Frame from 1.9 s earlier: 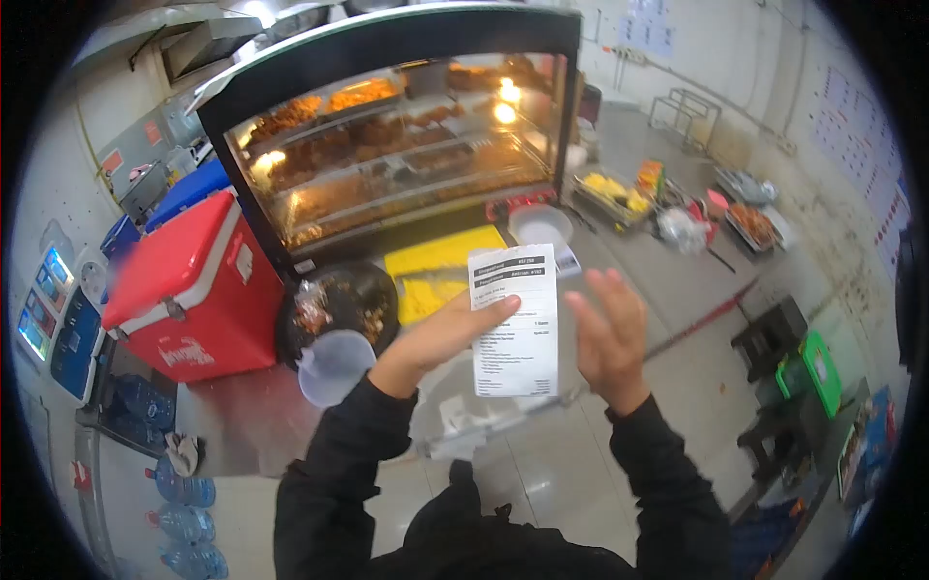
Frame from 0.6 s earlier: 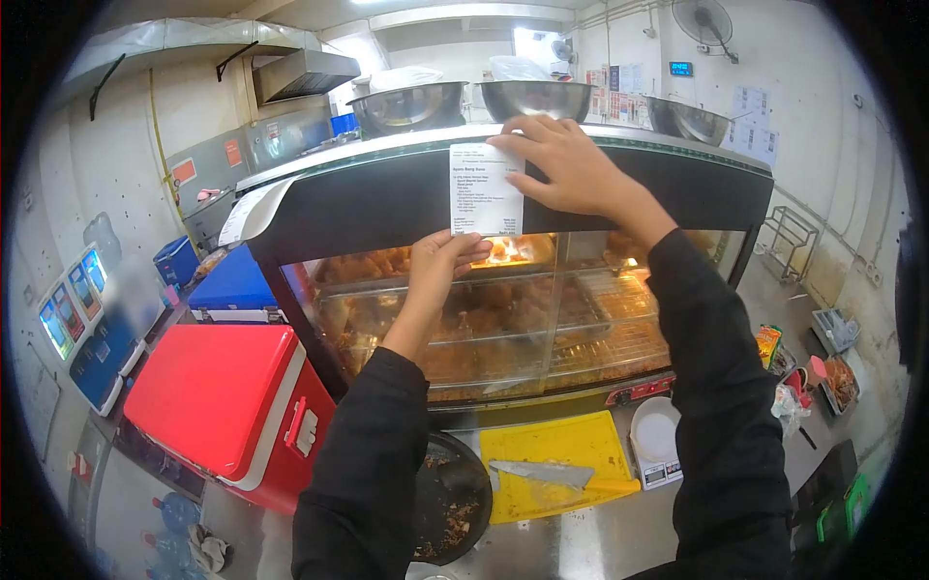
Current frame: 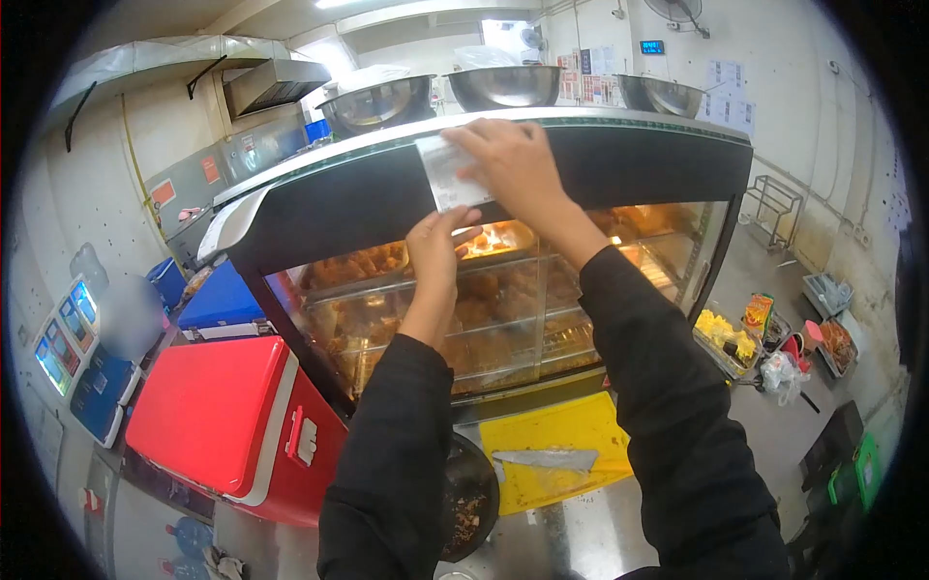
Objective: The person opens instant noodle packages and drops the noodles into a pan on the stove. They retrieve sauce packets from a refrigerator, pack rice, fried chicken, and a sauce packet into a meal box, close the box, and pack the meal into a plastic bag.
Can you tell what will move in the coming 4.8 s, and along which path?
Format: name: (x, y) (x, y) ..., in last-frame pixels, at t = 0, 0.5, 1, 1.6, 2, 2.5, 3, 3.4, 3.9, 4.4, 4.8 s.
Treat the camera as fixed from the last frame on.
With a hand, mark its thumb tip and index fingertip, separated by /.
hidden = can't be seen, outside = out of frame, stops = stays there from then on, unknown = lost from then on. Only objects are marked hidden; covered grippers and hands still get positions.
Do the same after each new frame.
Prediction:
left hand: (461, 207)/(467, 207) (448, 446)/(451, 421) unknown
right hand: (466, 172)/(456, 142) (479, 160)/(464, 134) (391, 222)/(382, 189) outside unknown

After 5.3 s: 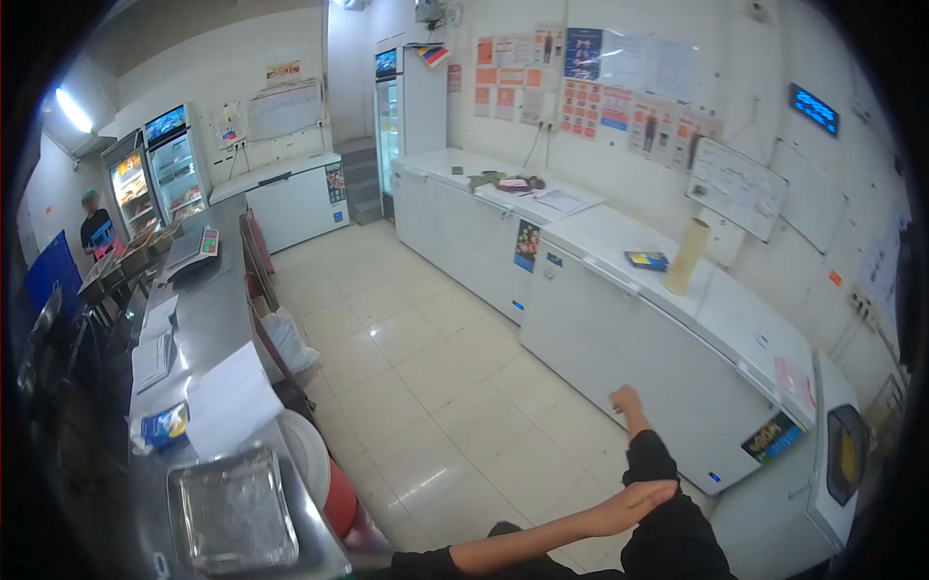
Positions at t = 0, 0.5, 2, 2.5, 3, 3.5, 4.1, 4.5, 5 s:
glass refrigerator door: (388, 139) (388, 139) (388, 139) (398, 119) (406, 127) (398, 138) (400, 142) (398, 139) (393, 136)
left hand: (669, 493)/(664, 505) (473, 246)/(474, 256) (352, 139)/(355, 140) (335, 144)/(336, 146) (346, 127)/(347, 127) (382, 121)/(383, 120) (389, 125)/(390, 124) (388, 127)/(390, 124) (381, 123)/(381, 121)
right hand: (613, 395)/(613, 399) (512, 245)/(511, 241) (370, 153)/(369, 153) (374, 126)/(376, 126) (358, 133)/(360, 134) (348, 138)/(352, 139) stops

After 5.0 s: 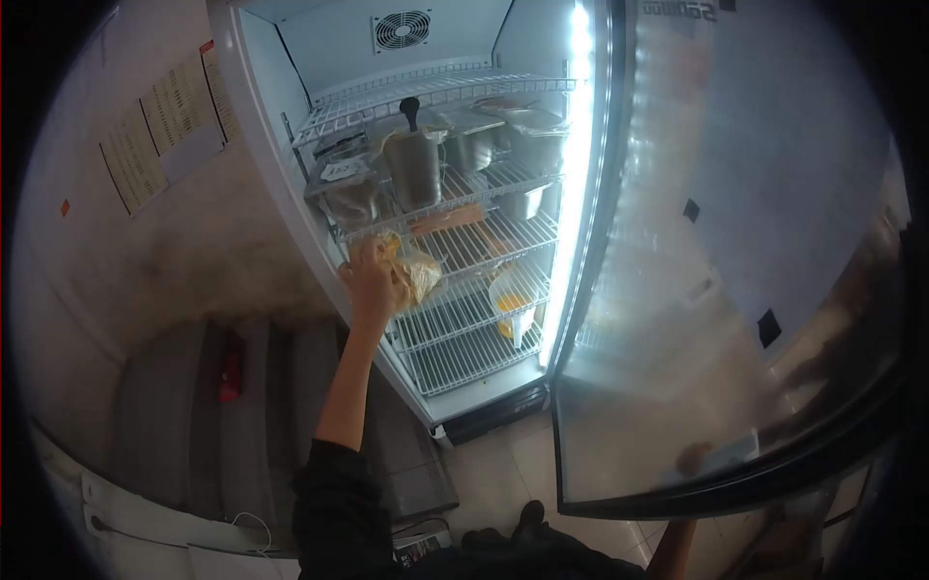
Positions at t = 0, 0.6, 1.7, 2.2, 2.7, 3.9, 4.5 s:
glass refrigerator door: (726, 261) (724, 276) (718, 270) (718, 270) (718, 270) (718, 270) (481, 211)
clear plastic bag of sauce packets: (409, 275) (398, 251) (428, 256) (424, 255) (431, 253) (392, 269) (392, 269)
orange sauce packet: hidden hidden hidden hidden hidden (464, 442) (514, 555)
left hand: (395, 273)/(389, 264) (388, 259)/(381, 252) (406, 273)/(402, 253) (434, 288)/(403, 248) (450, 263)/(427, 237) (454, 449)/(458, 428) (517, 557)/(508, 548)
right hand: (708, 452)/(707, 434) (696, 455)/(695, 439) (505, 450)/(502, 446) (444, 257)/(441, 248) (448, 258)/(440, 253) (610, 558)/(637, 546) (663, 556)/(677, 482)

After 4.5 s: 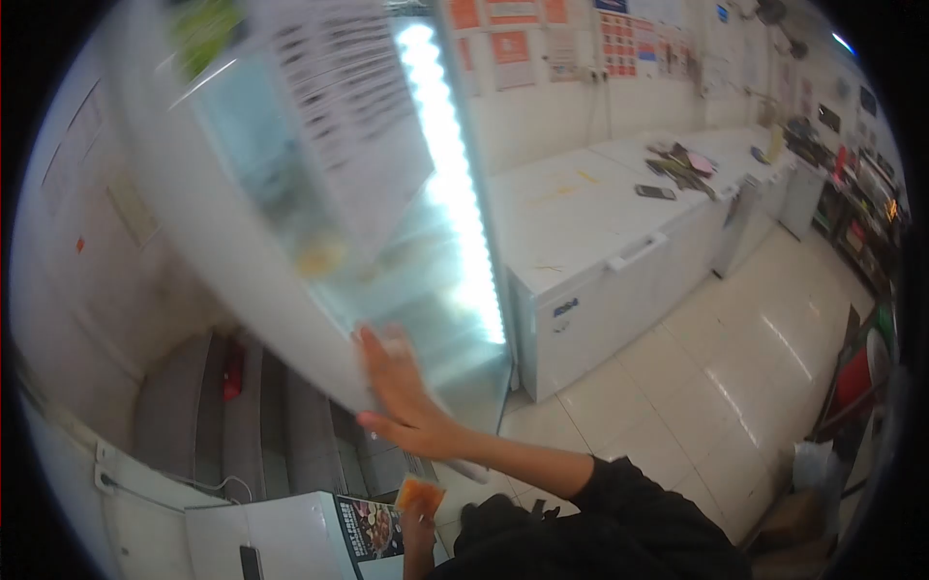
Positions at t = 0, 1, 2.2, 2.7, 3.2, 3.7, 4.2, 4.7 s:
orange sauce packet: (420, 497) (786, 217) (873, 234) (886, 241) hidden hidden hidden hidden
left hand: (420, 499)/(415, 491) (783, 218)/(785, 213) (863, 205)/(867, 214) (877, 230)/(876, 236) unknown
right hand: (360, 417)/(360, 344) (801, 358)/(798, 361) (875, 236)/(874, 236) (887, 242)/(887, 242) unknown

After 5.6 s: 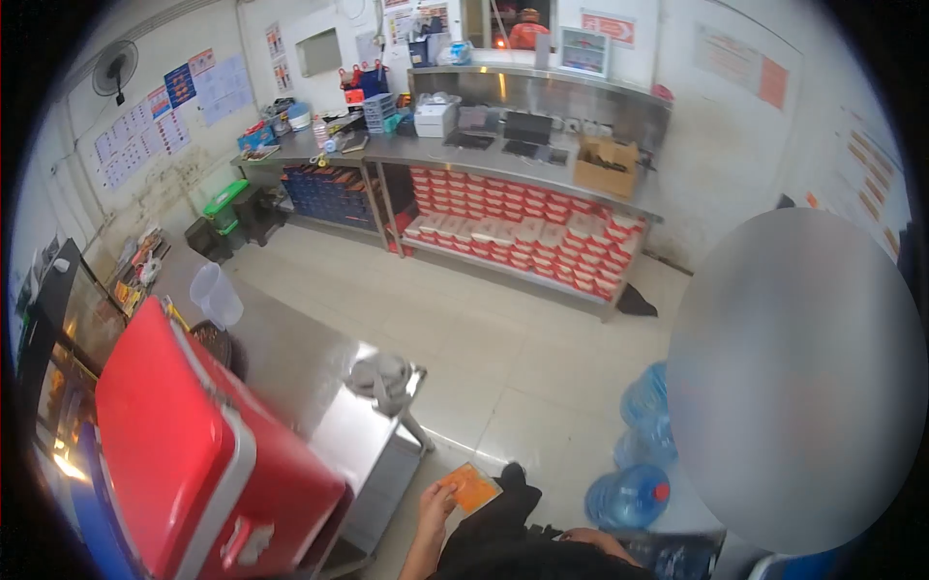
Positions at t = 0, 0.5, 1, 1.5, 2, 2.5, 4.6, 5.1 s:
orange sauce packet: (470, 489) (447, 295) (347, 273) (283, 234) (236, 215) (262, 141) (268, 141) hidden
left hand: (453, 486)/(453, 482) (426, 257)/(427, 259) (328, 234)/(329, 240) (270, 206)/(272, 210) (231, 191)/(232, 196) (256, 126)/(256, 127) (235, 143)/(234, 145) (252, 198)/(253, 202)
right hand: (557, 545)/(557, 543) (544, 309)/(550, 315) (395, 202)/(394, 203) (312, 182)/(312, 185) (263, 153)/(261, 154) (289, 114)/(289, 114) (289, 105)/(290, 103) (244, 160)/(241, 163)

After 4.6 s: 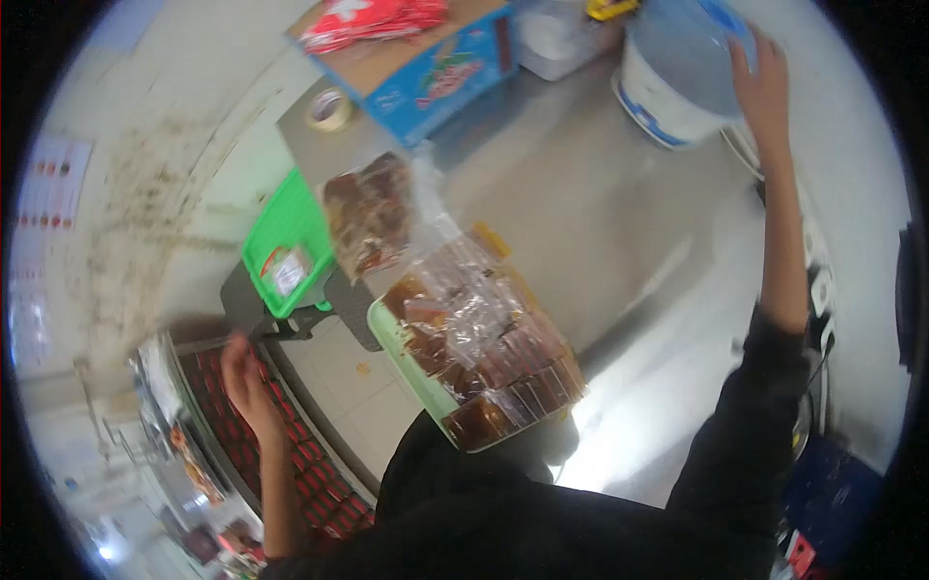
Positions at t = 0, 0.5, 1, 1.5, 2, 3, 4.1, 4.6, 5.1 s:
left hand: (257, 365)/(250, 345) (448, 555)/(452, 553) outside outside outside outside outside outside outside
right hand: (728, 43)/(740, 27) (401, 541)/(389, 528) outside/(460, 567) outside outside outside (349, 550)/(352, 545) (353, 531)/(356, 526) (408, 569)/(413, 564)

